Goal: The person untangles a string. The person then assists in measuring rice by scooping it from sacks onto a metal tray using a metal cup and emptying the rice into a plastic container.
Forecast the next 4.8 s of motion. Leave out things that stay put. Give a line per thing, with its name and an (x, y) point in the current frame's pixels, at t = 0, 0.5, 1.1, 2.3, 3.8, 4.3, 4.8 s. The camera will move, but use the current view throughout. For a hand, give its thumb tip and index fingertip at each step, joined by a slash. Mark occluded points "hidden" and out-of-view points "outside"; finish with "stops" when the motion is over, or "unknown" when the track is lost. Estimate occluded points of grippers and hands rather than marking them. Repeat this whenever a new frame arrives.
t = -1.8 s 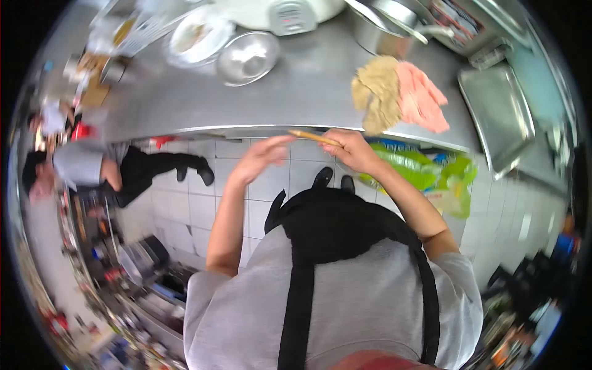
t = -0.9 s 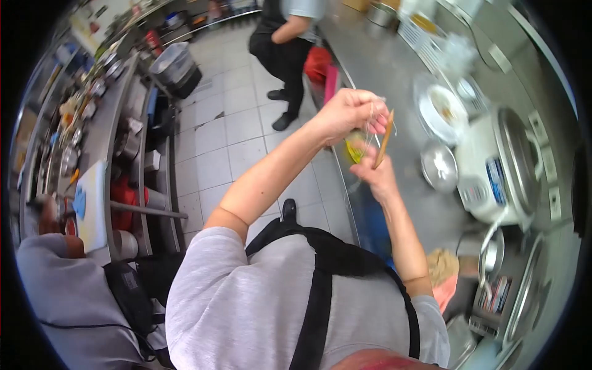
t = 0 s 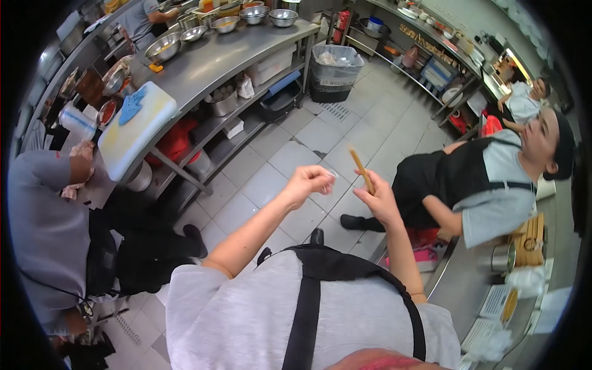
thin white string: (331, 176) (299, 71) (314, 52) hidden hidden hidden hidden
wooden stick-like utensil: (362, 170) (307, 57) (314, 33) hidden hidden hidden hidden
left hand: (330, 176)/(332, 179) (290, 62)/(294, 62) (290, 63)/(287, 56) (296, 176)/(311, 179) unknown
right hand: (357, 187)/(358, 173) (306, 68)/(298, 75) (314, 46)/(314, 47) (336, 31)/(340, 36) (181, 356)/(181, 357) outside unknown

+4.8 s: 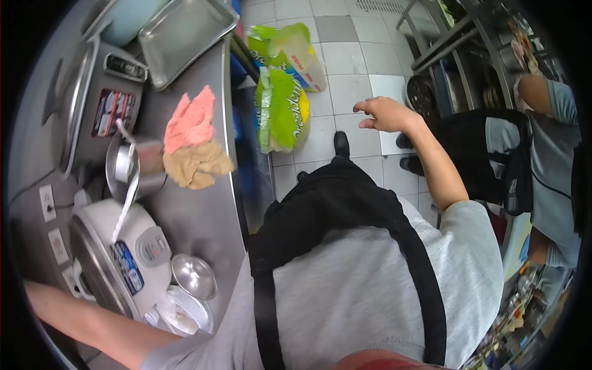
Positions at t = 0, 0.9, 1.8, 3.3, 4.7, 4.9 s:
blue lidded plastic container: (245, 7) (245, 7) (245, 7) outside stops

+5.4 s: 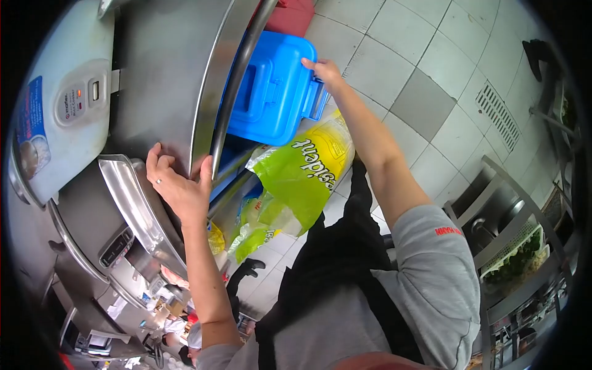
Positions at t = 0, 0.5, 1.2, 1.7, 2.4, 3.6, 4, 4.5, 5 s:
blue lidded plastic container: (268, 90) (288, 83) (368, 94) (384, 86) (380, 29) (383, 24) (383, 24) (386, 23) (388, 51)
pink plastic container: (291, 18) (291, 18) (291, 18) (291, 18) (291, 18) (290, 89) (278, 101) stops
pink container lid: outside outside outside outside hidden (282, 85) (273, 97) stops
left hand: (207, 154)/(171, 153) (205, 154)/(171, 153) (209, 163)/(173, 152) (208, 161)/(169, 133) (204, 166)/(168, 137) (199, 168)/(166, 142) (201, 167)/(168, 141) (201, 164)/(169, 136) (201, 165)/(163, 135)
right hand: (300, 58)/(307, 62) (337, 38)/(346, 49) (440, 149)/(431, 146) (423, 162)/(415, 151) (376, 14)/(392, 12) (276, 117)/(276, 111) (304, 130)/(297, 135) (401, 85)/(391, 85) (445, 108)/(437, 110)

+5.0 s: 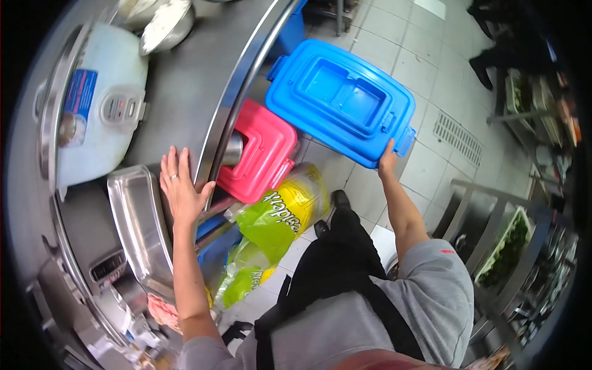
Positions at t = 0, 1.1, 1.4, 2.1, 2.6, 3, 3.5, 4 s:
blue lidded plastic container: (340, 102) (284, 60) (281, 69) (280, 67) (289, 74) stops
metal cup: (232, 150) (232, 150) (232, 150) (232, 150) (232, 150) (232, 150) (279, 145) (325, 141)
right hand: (392, 136)/(389, 142) (286, 63)/(295, 71) (273, 71)/(278, 80) (292, 63)/(282, 78) (311, 79)/(300, 86) (250, 131)/(245, 131) (239, 116)/(235, 119) (345, 129)/(343, 134)

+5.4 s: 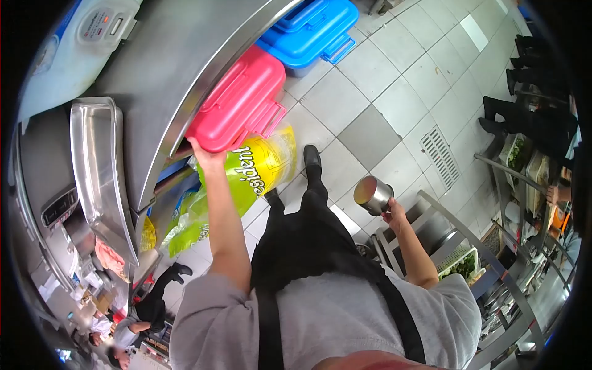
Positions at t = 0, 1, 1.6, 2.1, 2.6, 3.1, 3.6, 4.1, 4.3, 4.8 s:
pink plastic container: (248, 106) (237, 111) (241, 110) (205, 152) stops
pink container lid: (238, 100) (316, 33) stops
metal cup: (374, 195) (382, 189) (367, 177) (113, 131) (101, 196) (101, 196) (101, 196) (101, 196) (101, 196) (102, 234)
green and yellow rice sack: (252, 168) (252, 168) (252, 168) (252, 168) (235, 179) (244, 167) (231, 179) (225, 186) stops
left hand: (187, 135)/(202, 122) (272, 54)/(253, 57) (271, 140)/(250, 122) (201, 262)/(193, 244) (196, 257)/(193, 242) (213, 202)/(209, 195) (186, 198)/(187, 191) (216, 242)/(215, 226) (197, 265)/(195, 250) (113, 254)/(96, 245)
right hand: (391, 194)/(385, 198) (397, 187)/(392, 190) (382, 172)/(377, 177) (103, 200)/(110, 185) (95, 247)/(86, 239) (223, 205)/(222, 197) (245, 224)/(249, 222) (243, 167)/(256, 156) (151, 186)/(159, 173) (109, 237)/(111, 224)

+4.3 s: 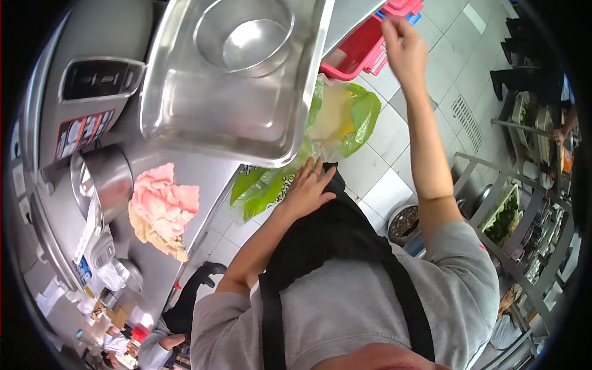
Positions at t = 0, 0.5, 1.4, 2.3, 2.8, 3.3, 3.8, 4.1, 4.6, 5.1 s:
metal cup: (245, 35) (283, 47) (339, 106) (333, 113) (329, 97) (329, 129) (342, 124) (364, 112) outside outside
left hand: (332, 191)/(332, 168) (205, 165)/(170, 144) (222, 146)/(185, 125) (220, 145)/(187, 126) (220, 145)/(186, 126) (207, 154)/(186, 141) (323, 150)/(315, 138) (314, 168)/(310, 149) (237, 178)/(200, 155) (238, 179)/(182, 153)
right hand: (379, 27)/(382, 23) (377, 19)/(368, 16) (342, 111)/(336, 94) (320, 88)/(318, 81) (332, 107)/(326, 94) (339, 123)/(326, 110) (354, 117)/(343, 104) (379, 107)/(368, 94) outside outside

